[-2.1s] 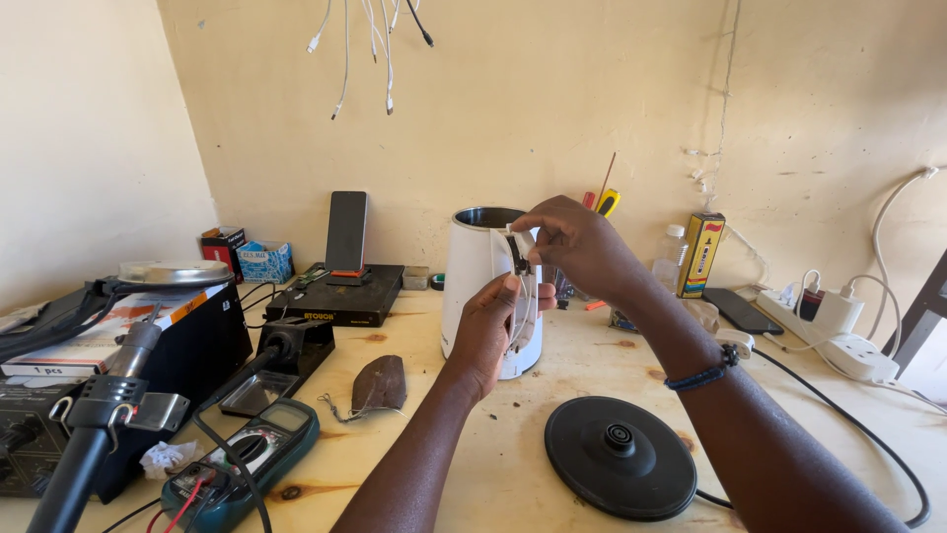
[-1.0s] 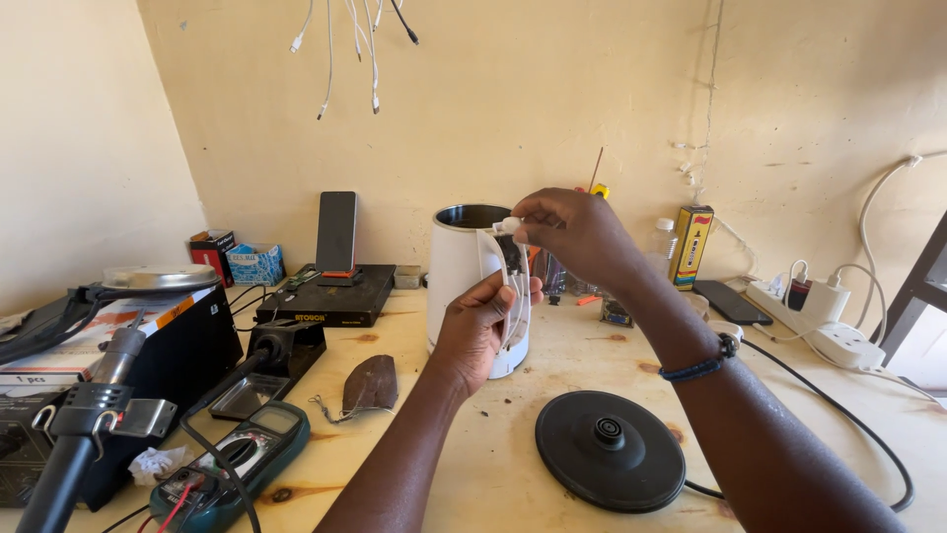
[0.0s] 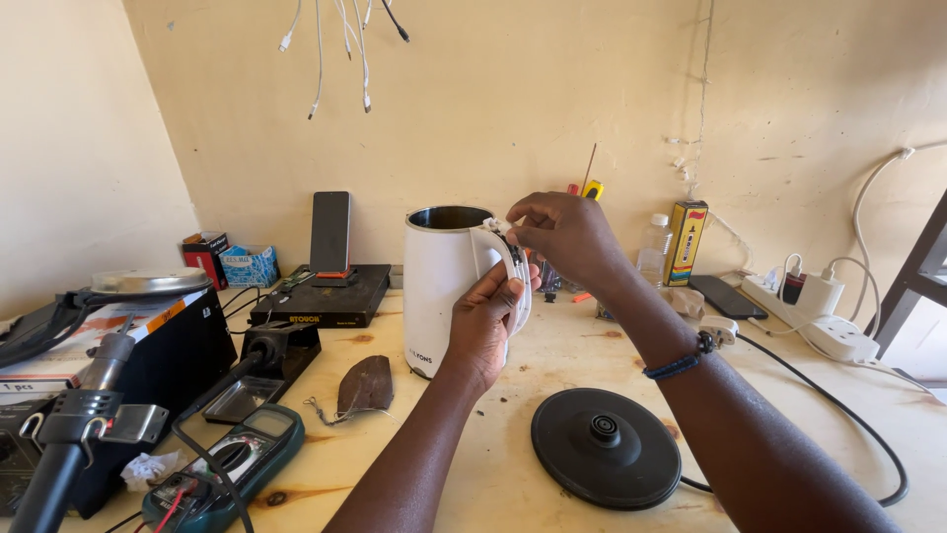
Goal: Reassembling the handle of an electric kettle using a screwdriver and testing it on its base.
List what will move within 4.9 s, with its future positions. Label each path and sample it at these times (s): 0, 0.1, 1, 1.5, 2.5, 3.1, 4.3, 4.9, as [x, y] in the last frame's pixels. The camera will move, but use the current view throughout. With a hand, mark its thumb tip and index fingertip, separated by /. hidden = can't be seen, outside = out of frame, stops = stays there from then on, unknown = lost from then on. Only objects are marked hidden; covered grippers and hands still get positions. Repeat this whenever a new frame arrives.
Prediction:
round black kettle base: [605, 446] [605, 446] [605, 446] [605, 446] [605, 446] [560, 386] stops
white plug on black cord: [719, 329] [719, 329] [719, 329] [719, 329] hidden [852, 322] [843, 324] [839, 323]
left hand: [522, 280]/[516, 254] [522, 280]/[516, 255] [520, 279]/[517, 255] [493, 273]/[502, 258] [452, 276]/[433, 285] [553, 381]/[561, 369] [552, 376]/[559, 363] [553, 377]/[558, 362]
right hand: [515, 233]/[508, 217] [514, 234]/[508, 218] [521, 242]/[508, 227] [531, 239]/[516, 217] [673, 343]/[687, 310] [835, 318]/[797, 304] [804, 305]/[840, 330] [804, 313]/[833, 333]

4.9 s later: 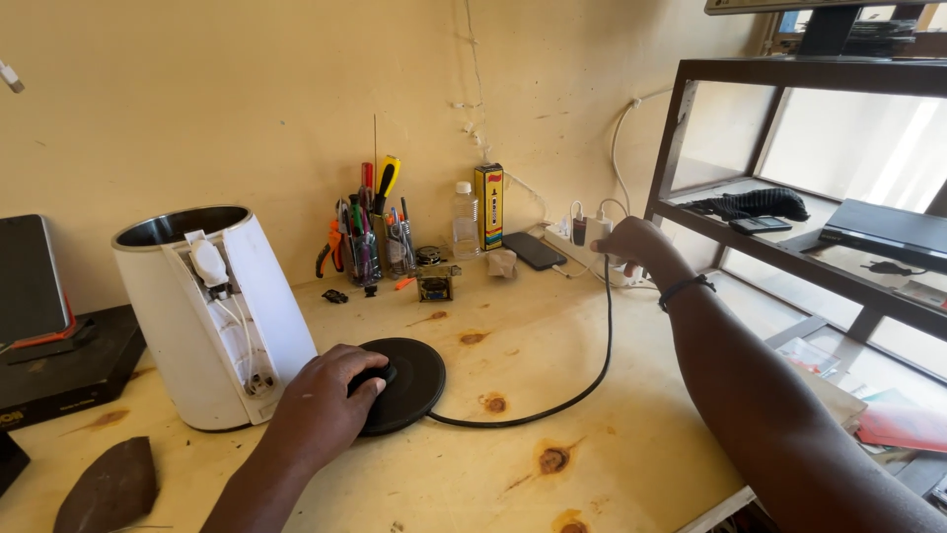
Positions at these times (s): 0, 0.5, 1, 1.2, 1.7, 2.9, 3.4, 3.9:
left hand: [378, 380]/[384, 360] [378, 379]/[383, 361] [377, 380]/[384, 361] [375, 381]/[383, 362] [377, 382]/[384, 361] [377, 380]/[383, 362] [380, 376]/[385, 356] [360, 358]/[373, 344]
right hand: [592, 250]/[615, 262] [610, 231]/[603, 224] [577, 271]/[574, 268] [585, 264]/[580, 260] [590, 242]/[591, 230] [612, 256]/[628, 254] [622, 248]/[625, 246] [610, 241]/[613, 241]

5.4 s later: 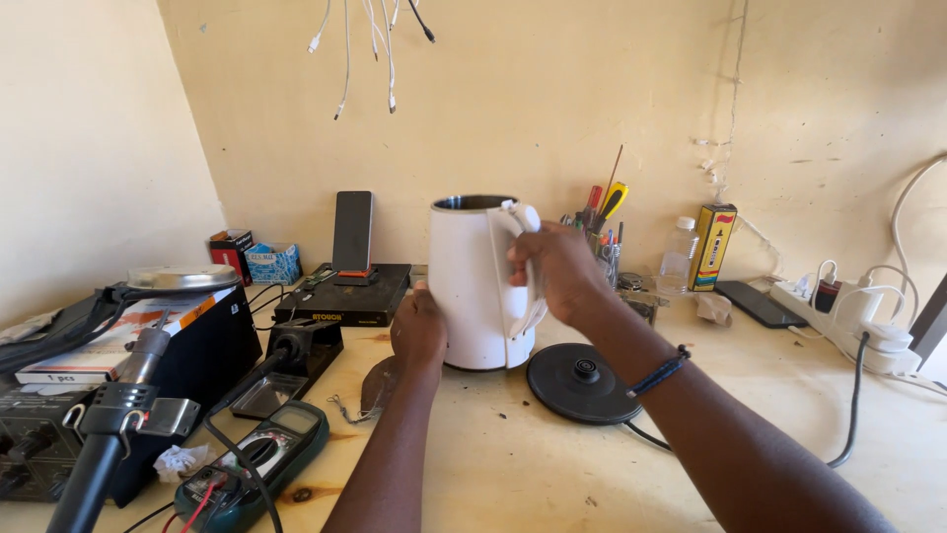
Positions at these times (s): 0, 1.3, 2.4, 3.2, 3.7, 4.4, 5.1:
white electric kettle: [479, 283] [615, 257] [556, 281] stops
round black kettle base: [584, 382] [594, 385] [557, 369] [562, 376] stops
left hand: [419, 283]/[436, 300] [623, 434]/[534, 319] [556, 385]/[484, 311] [538, 381]/[476, 310] [509, 317]/[490, 298] [507, 319]/[495, 303] [504, 320]/[496, 304]
right hand: [515, 255]/[512, 245] [715, 214]/[687, 198] [629, 243]/[615, 227] [628, 252]/[613, 229] [645, 228]/[618, 235] [640, 201]/[609, 235] [642, 208]/[612, 234]

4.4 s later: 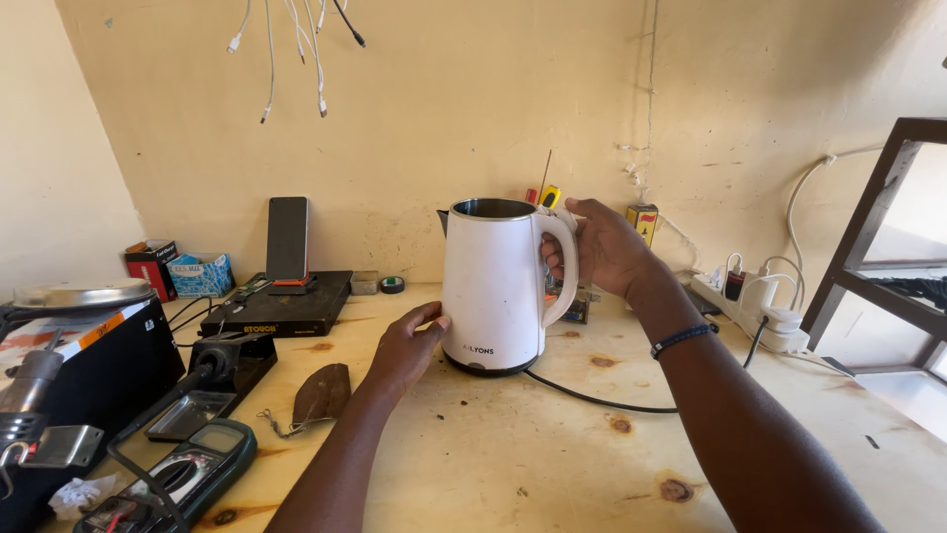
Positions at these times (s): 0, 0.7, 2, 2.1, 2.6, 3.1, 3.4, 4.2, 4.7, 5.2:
white electric kettle: [494, 284] [493, 285] [493, 285] [494, 284] [493, 285] [493, 284] [493, 285] [413, 253] [392, 274] [390, 273]
left hand: [446, 319]/[436, 304] [444, 320]/[437, 305] [444, 321]/[440, 305] [444, 320]/[441, 305] [444, 320]/[440, 304] [442, 321]/[437, 304] [442, 321]/[440, 306] [336, 291]/[347, 294] [347, 307]/[349, 306] [347, 304]/[340, 297]
right hand: [565, 201]/[539, 234] [566, 208]/[542, 233] [584, 193]/[548, 229] [584, 192]/[547, 229] [583, 190]/[542, 230] [574, 212]/[547, 236] [553, 233]/[541, 245] [470, 224]/[473, 217] [443, 249]/[436, 234] [493, 279]/[489, 271]

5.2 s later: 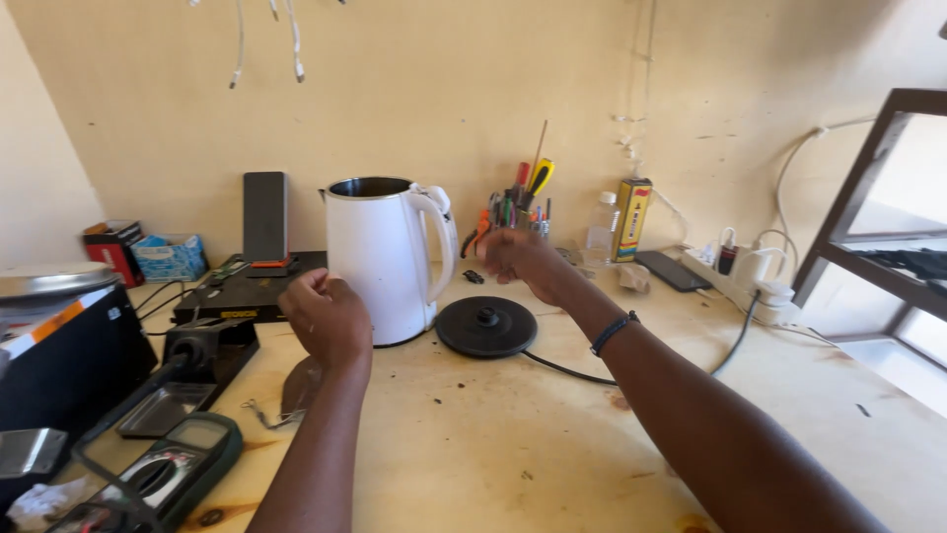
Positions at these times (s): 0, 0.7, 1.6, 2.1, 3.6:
round black kettle base: [485, 326] [485, 326] [505, 332] [504, 327] [505, 324]
white plug on black cord: [774, 293] [774, 293] [761, 279] [758, 270] [751, 267]
left hand: [331, 285]/[324, 278] [454, 307]/[461, 299] [479, 320]/[480, 320] stops
right hand: [485, 257]/[481, 248] [536, 279]/[552, 286] [754, 296]/[761, 292] [754, 273]/[753, 276] [738, 274]/[758, 251]

